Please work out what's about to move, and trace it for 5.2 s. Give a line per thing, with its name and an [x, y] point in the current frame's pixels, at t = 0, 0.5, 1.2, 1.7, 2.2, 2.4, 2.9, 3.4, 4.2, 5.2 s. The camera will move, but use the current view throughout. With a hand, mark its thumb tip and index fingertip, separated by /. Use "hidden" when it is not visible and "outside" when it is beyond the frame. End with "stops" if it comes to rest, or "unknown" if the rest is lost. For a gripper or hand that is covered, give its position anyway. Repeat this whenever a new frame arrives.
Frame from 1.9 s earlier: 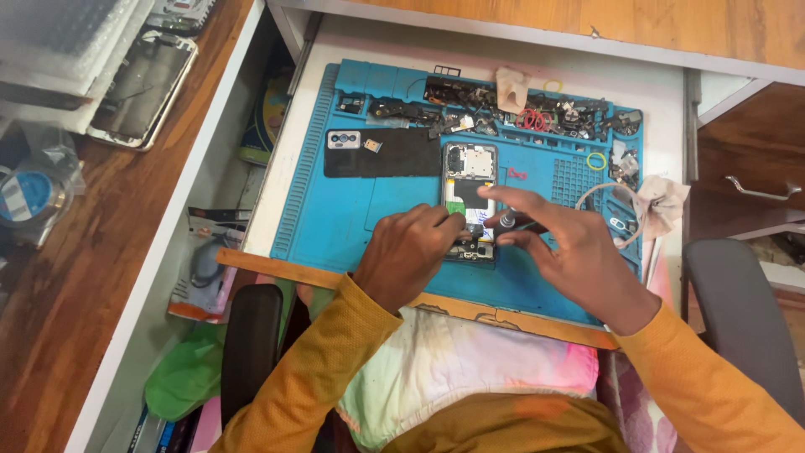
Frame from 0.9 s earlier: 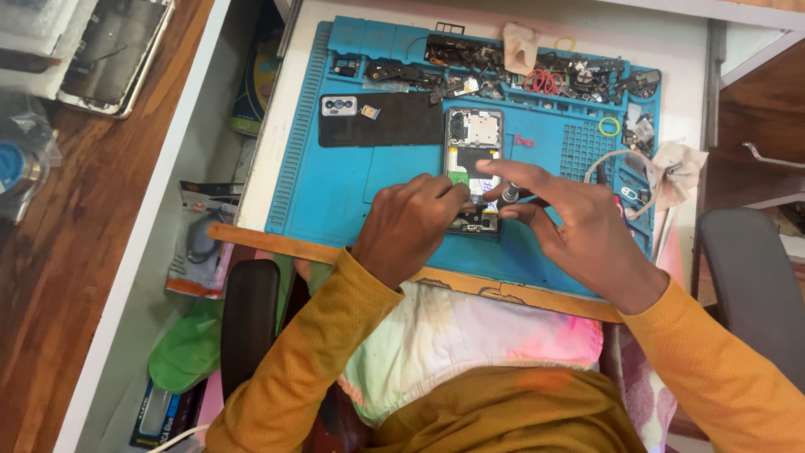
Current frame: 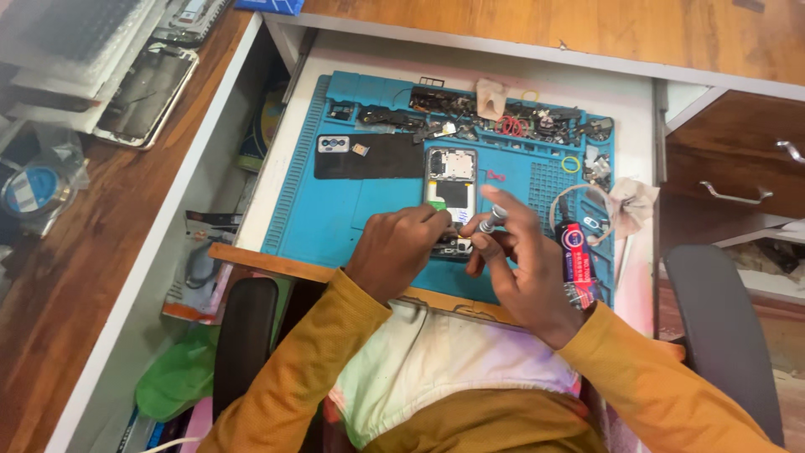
silver precision screwdriver: [488, 224] [482, 220] [500, 217] [491, 220] [519, 204] [521, 204] [589, 201] [531, 227] [520, 222] [519, 222]
left hand: [435, 230]/[441, 230] [432, 224]/[439, 221] [433, 237]/[444, 233] [433, 241]/[437, 236] [429, 219]/[427, 217] [450, 242]/[450, 237] [456, 242]/[448, 238] [458, 250]/[453, 248] [462, 248]/[453, 248] [453, 245]/[462, 235]
right hand: [476, 239]/[483, 193] [470, 229]/[474, 181] [481, 227]/[503, 174] [467, 238]/[498, 175] [496, 216]/[539, 159] [511, 209]/[547, 159] [570, 177]/[573, 149] [504, 223]/[499, 198] [521, 220]/[554, 167] [521, 217]/[538, 178]

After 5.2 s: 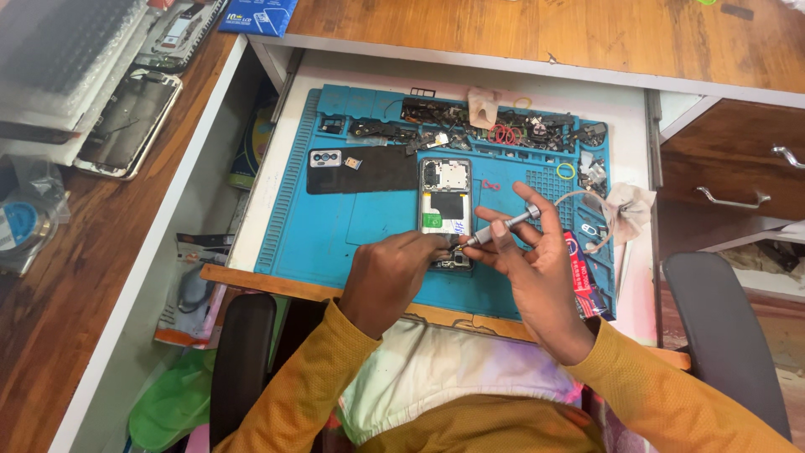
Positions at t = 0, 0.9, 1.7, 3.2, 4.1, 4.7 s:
left hand: [435, 254]/[443, 244] [433, 251]/[440, 240] [439, 248]/[443, 237] [427, 240]/[427, 239] [430, 248]/[426, 244] [434, 247]/[428, 242]
right hand: [499, 224]/[515, 185] [504, 220]/[523, 183] [489, 232]/[524, 180] [481, 236]/[483, 180] [481, 229]/[495, 177] [484, 225]/[500, 175]

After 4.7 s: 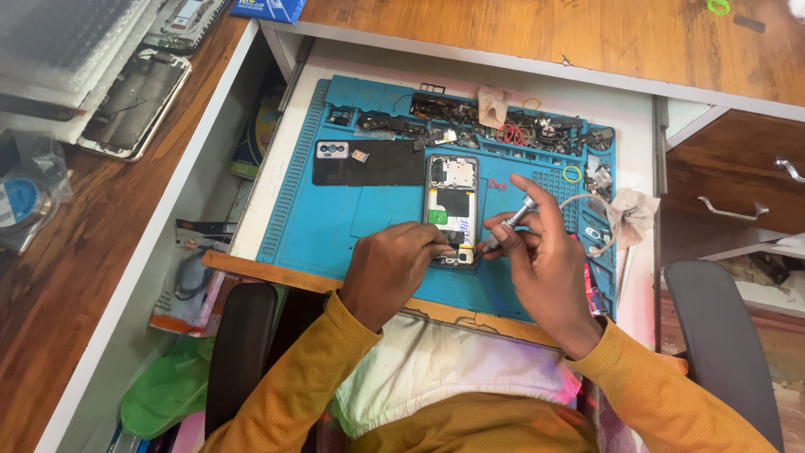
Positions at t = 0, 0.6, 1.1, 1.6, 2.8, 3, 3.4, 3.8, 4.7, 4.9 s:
silver precision screwdriver: [508, 224] [510, 225] [509, 228] [509, 228] [509, 228] [504, 232] [506, 233] [502, 234] [465, 249] [480, 251]
right hand: [495, 228]/[513, 178] [498, 227]/[515, 178] [499, 228]/[515, 178] [501, 226]/[516, 180] [500, 227]/[513, 179] [495, 236]/[498, 186] [499, 234]/[505, 186] [493, 240]/[498, 189] [501, 269]/[459, 233] [495, 267]/[463, 225]

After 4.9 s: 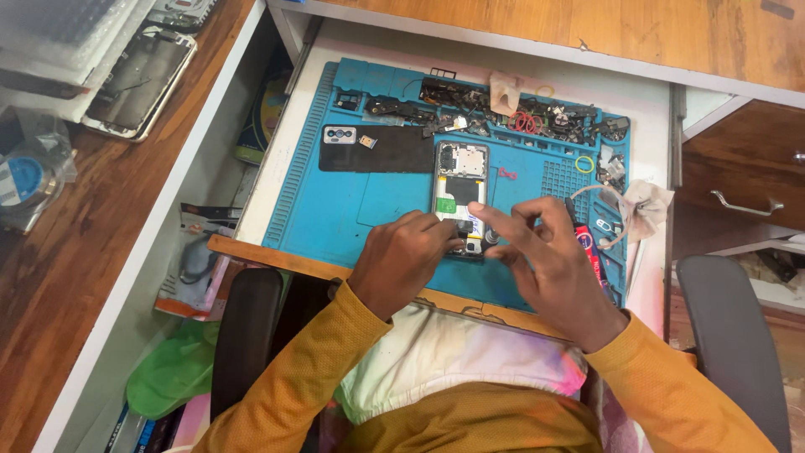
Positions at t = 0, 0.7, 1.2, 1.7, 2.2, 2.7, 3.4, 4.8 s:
silver precision screwdriver: [489, 234] [510, 220] [518, 217] [513, 221] [496, 239] stops
left hand: [454, 245]/[448, 238] [450, 253]/[452, 249] [456, 264]/[469, 256] [456, 263]/[465, 259] [456, 264]/[466, 256] [456, 262]/[459, 255] [464, 264]/[458, 256] [468, 265]/[455, 257]
right hand: [504, 250]/[474, 206] [502, 233]/[510, 171] [509, 227]/[525, 164] [506, 233]/[516, 169] [510, 252]/[490, 206] [511, 254]/[490, 209] [504, 253]/[490, 205] [500, 251]/[488, 198]

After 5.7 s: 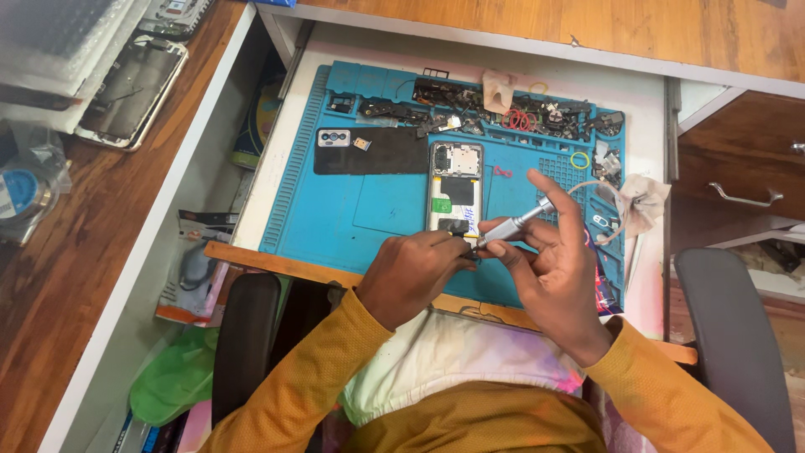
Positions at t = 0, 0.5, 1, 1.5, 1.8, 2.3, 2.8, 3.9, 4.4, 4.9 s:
left hand: [471, 265]/[457, 259] [471, 261]/[463, 251] [467, 259]/[462, 251] [457, 255]/[464, 245] [460, 256]/[465, 246] [436, 251]/[452, 241] [423, 245]/[446, 227] [441, 261]/[442, 257] [441, 260]/[441, 261] [440, 261]/[438, 262]
right hand: [493, 246]/[533, 173] [495, 241]/[534, 173] [495, 239]/[535, 174] [496, 240]/[537, 176] [495, 245]/[535, 179] [494, 238]/[530, 175] [486, 240]/[517, 179] stops

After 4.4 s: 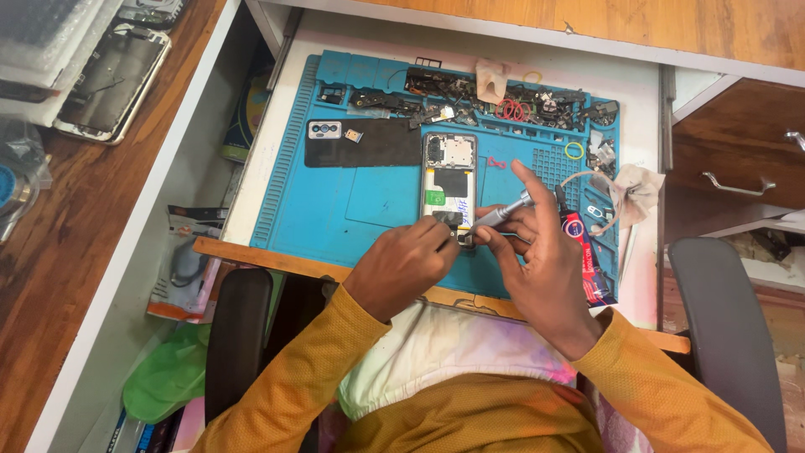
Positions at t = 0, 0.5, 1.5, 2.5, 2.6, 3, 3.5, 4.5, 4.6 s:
silver precision screwdriver: [497, 216] [497, 217] [495, 217] [469, 237] [472, 235] [474, 232] [474, 227] stops
left hand: [439, 251]/[439, 252] [437, 251]/[436, 253] [434, 251]/[437, 247] [428, 245]/[431, 237] [428, 244]/[433, 236] [430, 248]/[437, 241] [436, 250]/[448, 239] stops
right hand: [482, 234]/[517, 163] [482, 235]/[518, 165] [483, 234]/[517, 164] [501, 249]/[460, 215] [496, 249]/[463, 206] [487, 244]/[465, 198] [499, 239]/[469, 200] [490, 231]/[465, 187] [483, 231]/[466, 186]

